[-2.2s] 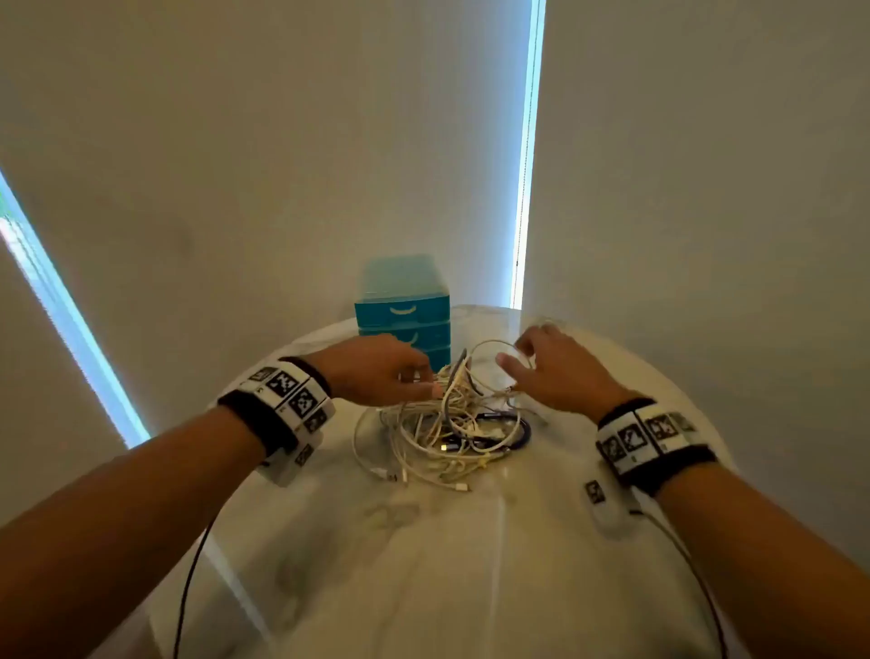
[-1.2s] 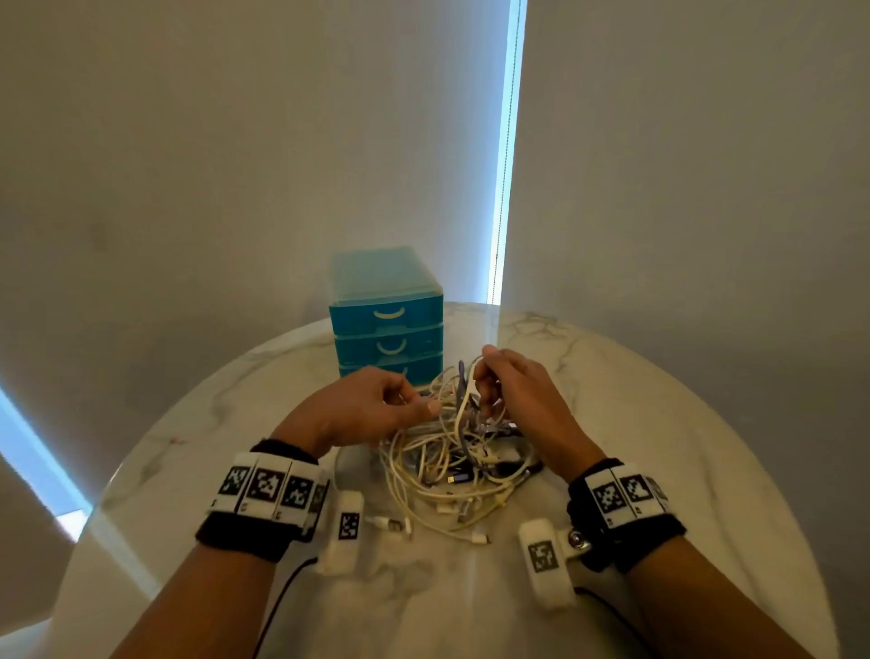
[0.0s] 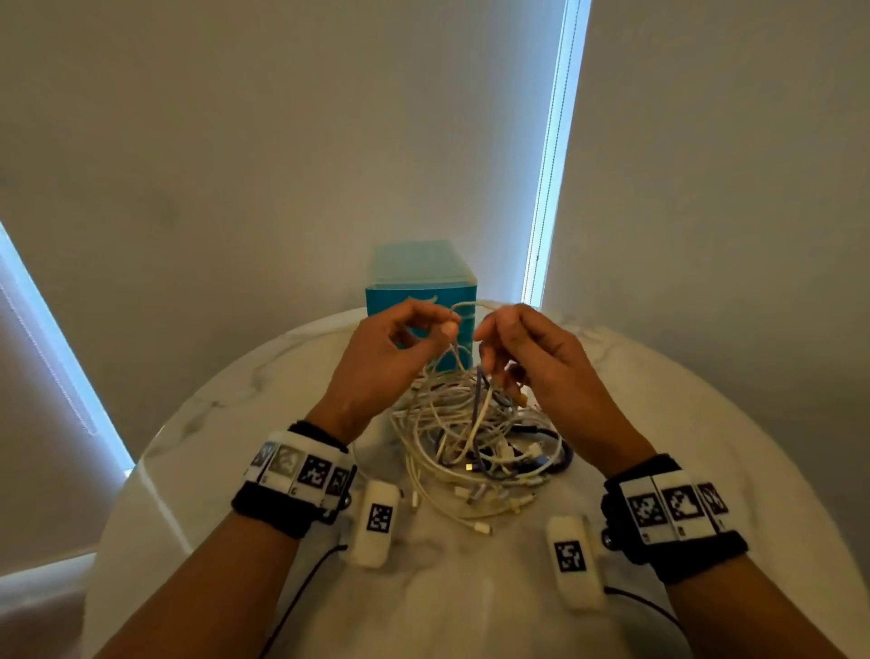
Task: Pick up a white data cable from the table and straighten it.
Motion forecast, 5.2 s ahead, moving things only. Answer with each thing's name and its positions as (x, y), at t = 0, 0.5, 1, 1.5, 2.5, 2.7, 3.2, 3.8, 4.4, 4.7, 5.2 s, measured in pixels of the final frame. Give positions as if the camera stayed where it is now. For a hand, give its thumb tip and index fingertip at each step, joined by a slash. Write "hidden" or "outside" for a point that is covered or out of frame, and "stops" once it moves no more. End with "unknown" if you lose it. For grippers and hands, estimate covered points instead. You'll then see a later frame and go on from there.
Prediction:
white data cable with yellow plug: (473, 304) (509, 332) (480, 255) (413, 316) (462, 258) (441, 232) (487, 256) (543, 176) (547, 181) (536, 179) (549, 169)
tangled bunch of white cables: (465, 442) (465, 442) (465, 442) (465, 442) (453, 443) (436, 437) (453, 432) (440, 391) (469, 371) (488, 378) (473, 390)
left hand: (451, 325)/(453, 317) (428, 306)/(427, 295) (450, 311)/(452, 317) (442, 291)/(459, 296) (423, 298)/(426, 306) (394, 274)/(400, 283) (447, 325)/(452, 312) (402, 309)/(401, 344) (439, 507)/(455, 443) (442, 340)/(424, 352) (466, 290)/(463, 300)
right hand: (504, 316)/(477, 339) (484, 322)/(476, 331) (522, 289)/(490, 298) (438, 351)/(437, 334) (460, 344)/(458, 343) (448, 354)/(453, 353) (464, 323)/(467, 320) (495, 245)/(486, 256) (519, 227)/(497, 234) (524, 238)/(507, 251) (486, 326)/(512, 315)

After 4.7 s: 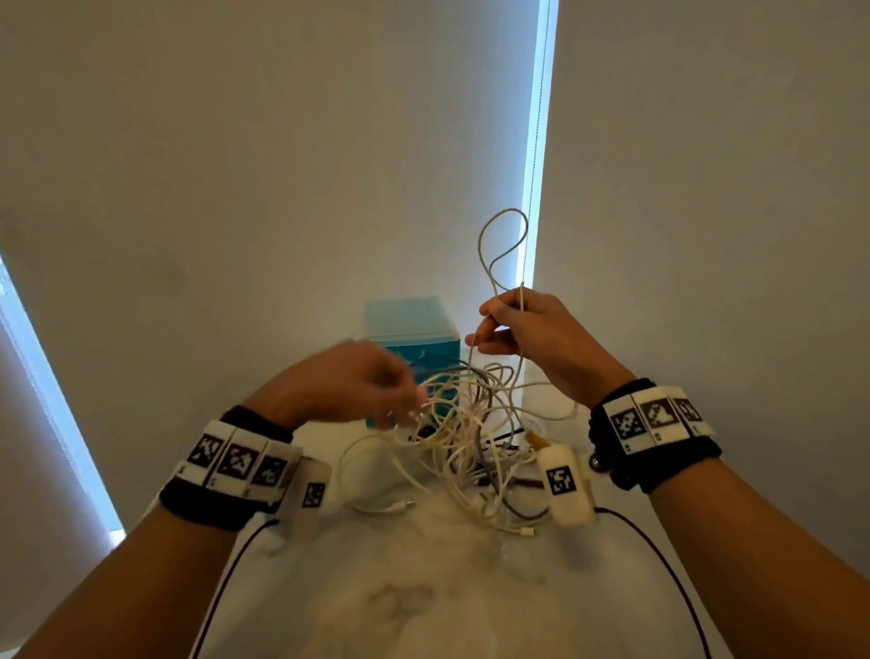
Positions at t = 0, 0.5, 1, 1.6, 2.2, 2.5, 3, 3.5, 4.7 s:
white data cable with yellow plug: (503, 254) (514, 245) (467, 283) (527, 331) (483, 334) (487, 325) (504, 327) (454, 329) (462, 307)
tangled bunch of white cables: (469, 428) (457, 439) (432, 461) (455, 443) (444, 450) (439, 456) (442, 459) (426, 452) (436, 458)
left hand: (427, 395)/(412, 406) (447, 349)/(445, 357) (416, 354)/(426, 355) (446, 436)/(458, 402) (439, 378)/(440, 372) (422, 361)/(421, 358) (435, 368)/(430, 346) (414, 357)/(423, 351) (431, 277)/(444, 326)
right hand: (496, 303)/(482, 313) (467, 380)/(490, 368) (434, 394)/(437, 395) (509, 335)/(499, 333) (498, 337)/(478, 328) (474, 356)/(456, 359) (453, 378)/(454, 372) (448, 352)/(448, 350) (443, 295)/(464, 312)

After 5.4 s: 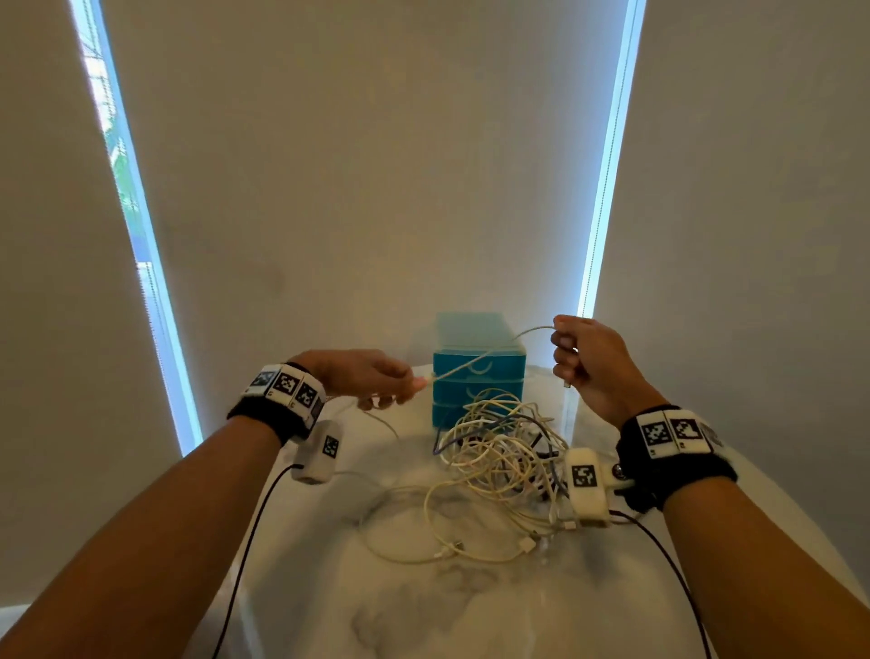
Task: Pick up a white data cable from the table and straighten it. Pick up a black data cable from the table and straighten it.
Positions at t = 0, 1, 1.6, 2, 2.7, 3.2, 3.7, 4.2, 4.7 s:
white data cable with yellow plug: (483, 356) (439, 374) (495, 374) (443, 424) (476, 405) (433, 432) (477, 424) (445, 423) (454, 419)
black data cable: (523, 442) (523, 442) (523, 442) (554, 435) (581, 367) (502, 389) (538, 413) (528, 399) (527, 368)
left hand: (426, 379)/(405, 400) (402, 357)/(397, 379) (497, 363)/(495, 379) (504, 372)/(495, 384) (485, 347)/(514, 372) (424, 346)/(445, 351) (531, 375)/(517, 363) (477, 376)/(477, 404) (467, 358)/(474, 383)
right hand: (557, 324)/(558, 327) (488, 374)/(487, 366) (523, 375)/(526, 364) (510, 432)/(508, 426) (565, 381)/(559, 373) (517, 437)/(521, 431) (525, 422)/(523, 418) (539, 411)/(539, 406) (529, 398)/(533, 392)

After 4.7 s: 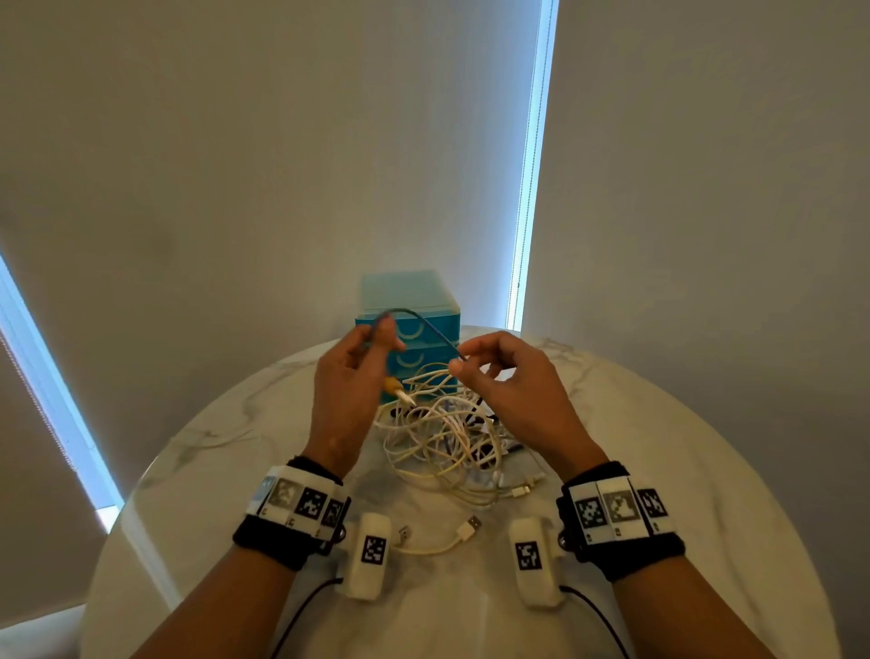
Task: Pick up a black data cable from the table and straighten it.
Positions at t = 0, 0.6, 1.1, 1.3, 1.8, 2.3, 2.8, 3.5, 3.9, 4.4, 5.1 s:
white data cable with yellow plug: (374, 394) (347, 389) (384, 410) (366, 382) (392, 352) (426, 350) (441, 357) (436, 308) (378, 333) (412, 320) (391, 240)
black data cable: (424, 322) (392, 361) (485, 357) (500, 405) (414, 487) (426, 478) (433, 478) (494, 279) (431, 331) (437, 350) (421, 206)
left hand: (384, 321)/(396, 350) (357, 349)/(365, 368) (424, 369)/(417, 366) (375, 328)/(406, 337) (387, 327)/(392, 323) (423, 347)/(427, 350) (433, 350)/(436, 351) (454, 354)/(442, 362) (375, 308)/(368, 327) (411, 327)/(388, 346) (380, 186)/(404, 246)
right hand: (459, 362)/(464, 354) (453, 384)/(429, 349) (570, 328)/(562, 329) (560, 319)/(544, 322) (413, 369)/(420, 339) (462, 341)/(447, 335) (474, 339)/(427, 340) (569, 197)/(531, 208) (502, 277)/(531, 318) (465, 325)/(454, 351) (384, 348)/(404, 311)

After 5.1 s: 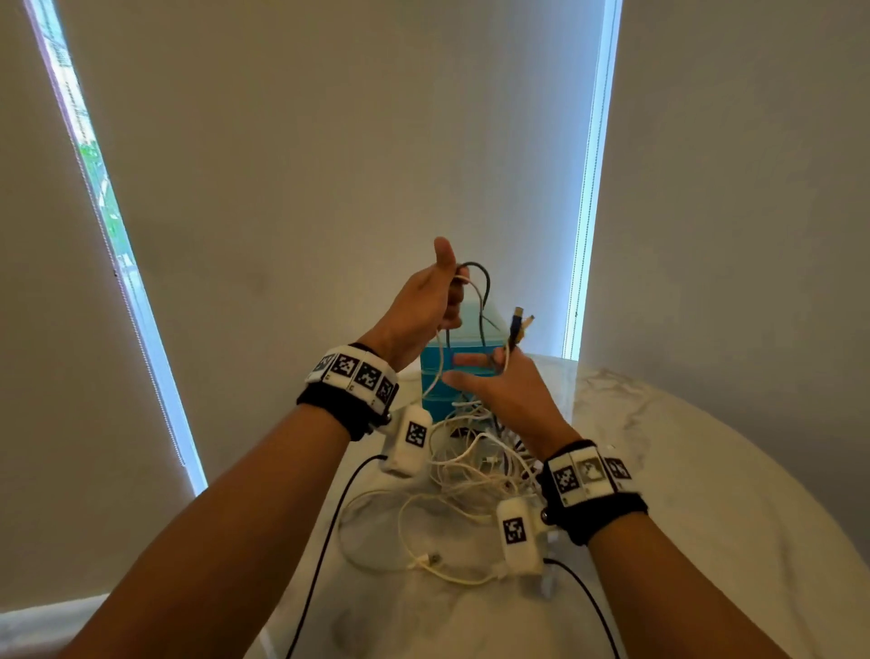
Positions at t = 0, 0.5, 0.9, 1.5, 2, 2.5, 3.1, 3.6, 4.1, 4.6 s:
white data cable with yellow plug: (455, 281) (449, 253) (484, 241) (536, 239) (534, 294) (557, 247) (546, 257) (587, 276) (567, 258) (525, 335)
black data cable: (483, 279) (456, 253) (491, 219) (555, 209) (494, 288) (521, 275) (506, 287) (565, 291) (529, 280) (479, 280)
tangled bunch of white cables: (476, 462) (470, 457) (473, 450) (493, 455) (488, 436) (514, 403) (500, 405) (486, 391) (486, 418) (475, 426)
left hand: (447, 238)/(466, 287) (428, 216)/(442, 252) (411, 217)/(451, 247) (468, 307)/(475, 306) (469, 292)/(471, 285) (426, 521)/(446, 530) (439, 346)/(446, 348) (476, 334)/(470, 328) (492, 361)/(508, 330) (475, 310)/(472, 324)
right hand: (447, 374)/(465, 341) (460, 311)/(463, 340) (479, 272)/(521, 272) (526, 253)/(570, 268) (500, 332)/(540, 330) (530, 280)/(573, 274) (520, 300)/(567, 287) (563, 295)/(573, 292) (535, 284)/(542, 285) (482, 363)/(497, 372)

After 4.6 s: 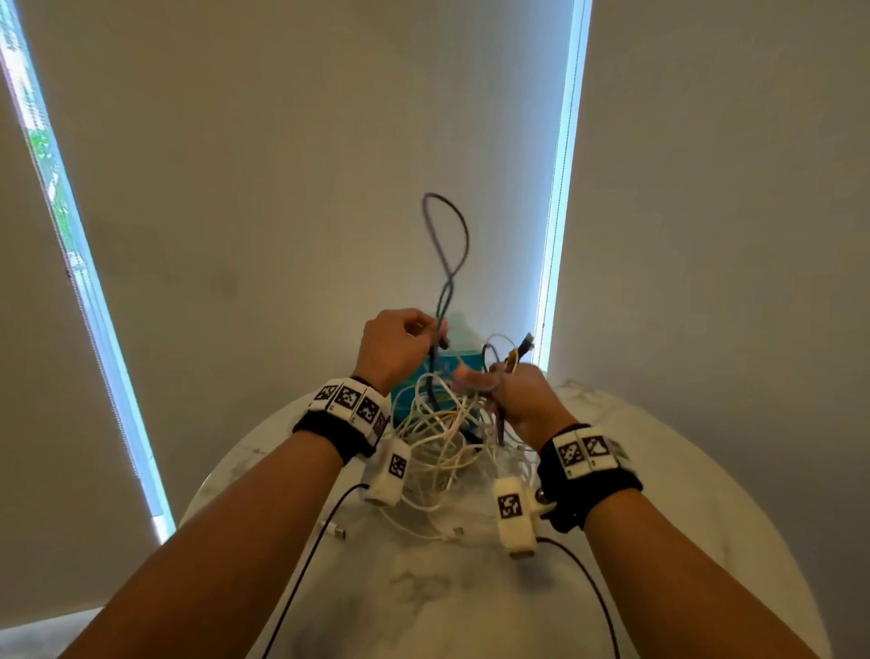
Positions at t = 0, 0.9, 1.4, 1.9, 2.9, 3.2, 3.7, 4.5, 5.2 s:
white data cable with yellow plug: (492, 347) (510, 270) (483, 297) (440, 288) (391, 268) (401, 307) (406, 384) (424, 395) (437, 394)
black data cable: (449, 292) (501, 277) (463, 317) (370, 387) (403, 321) (379, 296) (370, 396) (389, 421) (376, 433)
tangled bunch of white cables: (442, 435) (446, 442) (428, 465) stops
left hand: (444, 321)/(441, 334) (467, 376)/(467, 360) (449, 328)/(454, 351) (183, 336)/(178, 325) (330, 314)/(337, 313) (320, 313)/(218, 247) (379, 322)/(369, 341) (365, 338)/(357, 358) (466, 353)/(458, 375)
right hand: (450, 373)/(465, 382) (503, 296)/(503, 293) (494, 336)/(492, 343) (441, 301)/(436, 308) (549, 269)/(524, 295) (574, 261)/(547, 283) (485, 264)/(486, 301) (493, 321)/(441, 336) (498, 367)/(492, 365)

